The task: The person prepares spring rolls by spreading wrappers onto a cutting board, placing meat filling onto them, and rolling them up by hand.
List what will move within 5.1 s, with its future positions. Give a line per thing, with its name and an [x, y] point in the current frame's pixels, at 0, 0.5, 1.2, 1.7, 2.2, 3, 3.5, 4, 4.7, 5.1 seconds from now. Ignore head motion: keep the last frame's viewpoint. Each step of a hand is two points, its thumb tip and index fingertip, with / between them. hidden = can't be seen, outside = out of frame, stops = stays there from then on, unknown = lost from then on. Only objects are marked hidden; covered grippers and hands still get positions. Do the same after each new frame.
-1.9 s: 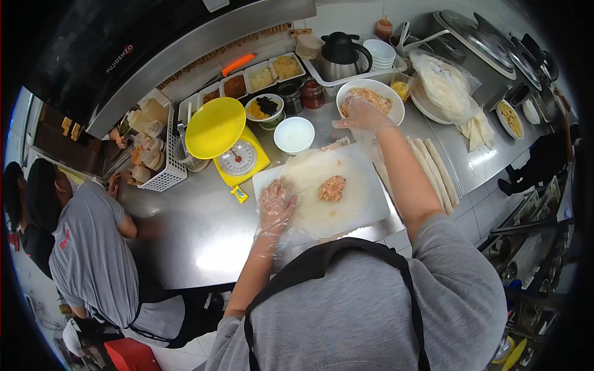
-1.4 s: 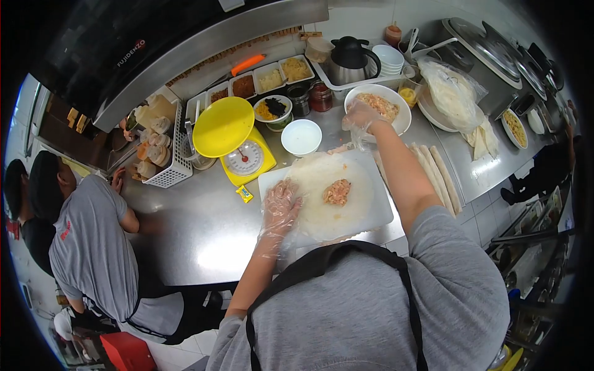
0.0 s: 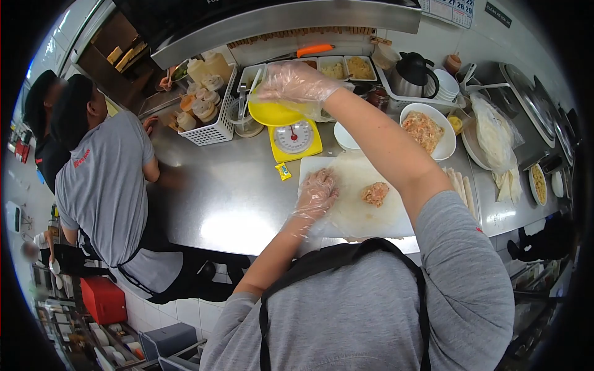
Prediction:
left hand: [335, 192]/[336, 174] [336, 192]/[335, 175] [335, 191]/[336, 176] [336, 192]/[336, 176] [336, 191]/[336, 176] [378, 179]/[371, 161] [409, 187]/[404, 181] [372, 201]/[373, 195] [363, 213]/[374, 182] [370, 207]/[374, 197]
right hand: [257, 100]/[268, 95] [265, 93]/[259, 84] [298, 102]/[297, 88] [291, 85]/[291, 87] [295, 67]/[298, 64] [418, 126]/[442, 99] [417, 107]/[444, 90] [378, 198]/[381, 195] [380, 208]/[378, 191] [382, 205]/[381, 198]

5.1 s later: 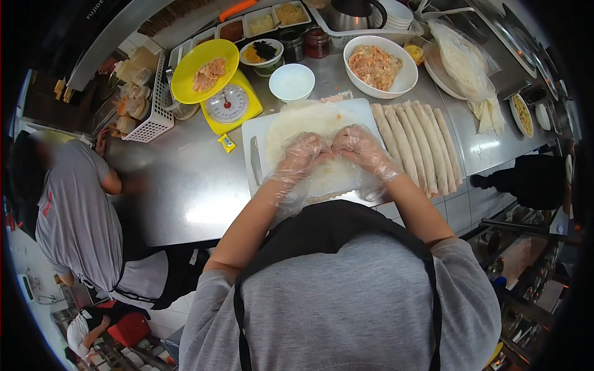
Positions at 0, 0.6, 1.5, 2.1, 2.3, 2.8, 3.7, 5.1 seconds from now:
portion of minced meat filling: [329, 151] [329, 145] [341, 143] [335, 145] [339, 146] [325, 145] [315, 145] [327, 149]
left hand: [326, 160]/[328, 148] [327, 160]/[324, 127] [335, 153]/[330, 142] [336, 161]/[335, 132] [338, 156]/[342, 126] [299, 167]/[299, 132] [301, 160]/[287, 136] [291, 176]/[297, 161]
right hand: [339, 156]/[336, 148] [338, 156]/[332, 139] [369, 122]/[368, 121] [350, 151]/[347, 136] [353, 152]/[350, 137] [352, 159]/[351, 138] [333, 154]/[335, 148] [341, 143]/[349, 125]

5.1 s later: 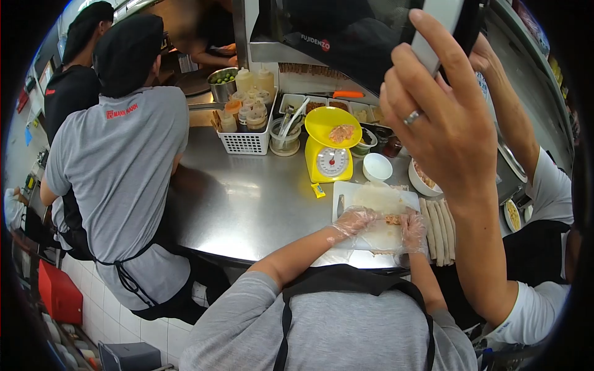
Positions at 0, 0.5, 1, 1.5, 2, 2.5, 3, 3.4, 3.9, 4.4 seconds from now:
left hand: [374, 227]/[378, 219] [402, 227]/[404, 211] [378, 219]/[389, 205] [362, 227]/[370, 195] [365, 220]/[372, 206] [364, 227]/[371, 195] [367, 221]/[379, 206] [386, 221]/[394, 206] [393, 227]/[405, 195] [397, 224]/[405, 201]
right hand: [405, 215]/[411, 205] [419, 87]/[414, 70] [420, 124]/[423, 104] [399, 218]/[407, 210] [399, 220]/[407, 213] [405, 217]/[408, 209] [397, 220]/[398, 218] [402, 221]/[406, 219] [406, 228]/[404, 215] [409, 224]/[410, 212]

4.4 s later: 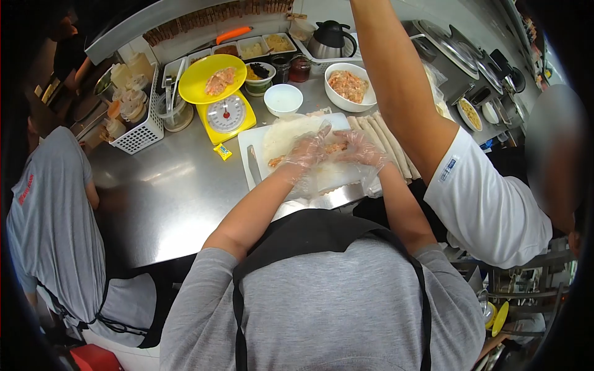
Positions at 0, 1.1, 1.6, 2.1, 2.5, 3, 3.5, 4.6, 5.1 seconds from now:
portion of minced meat filling: [317, 152] [316, 154] [317, 152] [320, 148] [317, 150] [307, 152] [301, 155] [308, 150] [306, 149]
left hand: [324, 157]/[327, 128] [336, 149]/[332, 122] [310, 163]/[312, 135] [322, 159]/[314, 133] [308, 164]/[307, 135] [297, 164]/[292, 141] [293, 165]/[284, 133] [287, 161]/[290, 128] [273, 169]/[268, 140]
right hand: [340, 152]/[337, 138] [346, 154]/[340, 143] [337, 157]/[333, 142] [335, 149]/[332, 140] [338, 153]/[334, 142] [315, 152]/[313, 147] [305, 160]/[302, 151] [325, 160]/[320, 144] [334, 147]/[332, 133]

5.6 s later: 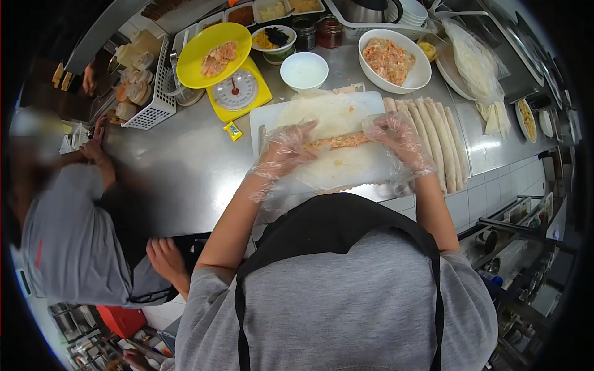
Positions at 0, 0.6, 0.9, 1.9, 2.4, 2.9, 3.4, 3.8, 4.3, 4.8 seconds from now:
round spring roll wrapper: [323, 139] [323, 139] [323, 139] [323, 139] [327, 139] [328, 129] [324, 124] [325, 117] stops
left hand: [315, 158]/[314, 128] [349, 149]/[350, 114] [355, 148]/[351, 119] [308, 154]/[299, 120] [308, 178]/[305, 146] [306, 152]/[301, 140] [309, 144]/[303, 121] [305, 121]/[300, 98] [323, 140]/[323, 117] [347, 135]/[350, 100]
right hand: [372, 135]/[375, 124] [365, 146]/[363, 131] [361, 144]/[358, 134] [339, 149]/[338, 139] [376, 155]/[372, 126] [355, 179]/[347, 136] [344, 127]/[345, 118] [355, 112]/[359, 95] [335, 144]/[331, 126] [358, 133]/[359, 116]

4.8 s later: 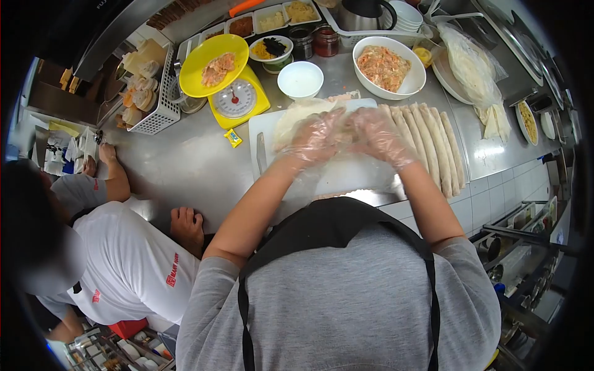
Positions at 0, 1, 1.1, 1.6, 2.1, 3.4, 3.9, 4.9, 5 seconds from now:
round spring roll wrapper: [316, 125] [314, 131] [318, 130] [319, 143] [319, 145] [311, 150] [318, 145] stops
left hand: [340, 141]/[342, 107] [298, 159]/[300, 131] [302, 162]/[306, 138] [321, 171]/[322, 153] [292, 178]/[297, 162] [271, 171]/[262, 147] [284, 164]/[279, 140] stops
right hand: [351, 140]/[352, 122] [332, 150]/[330, 135] [349, 144]/[349, 131] [340, 168]/[342, 150] [373, 145]/[378, 134] [292, 151]/[292, 128] [302, 91]/[306, 86] [339, 143]/[330, 124] [361, 156]/[349, 137]

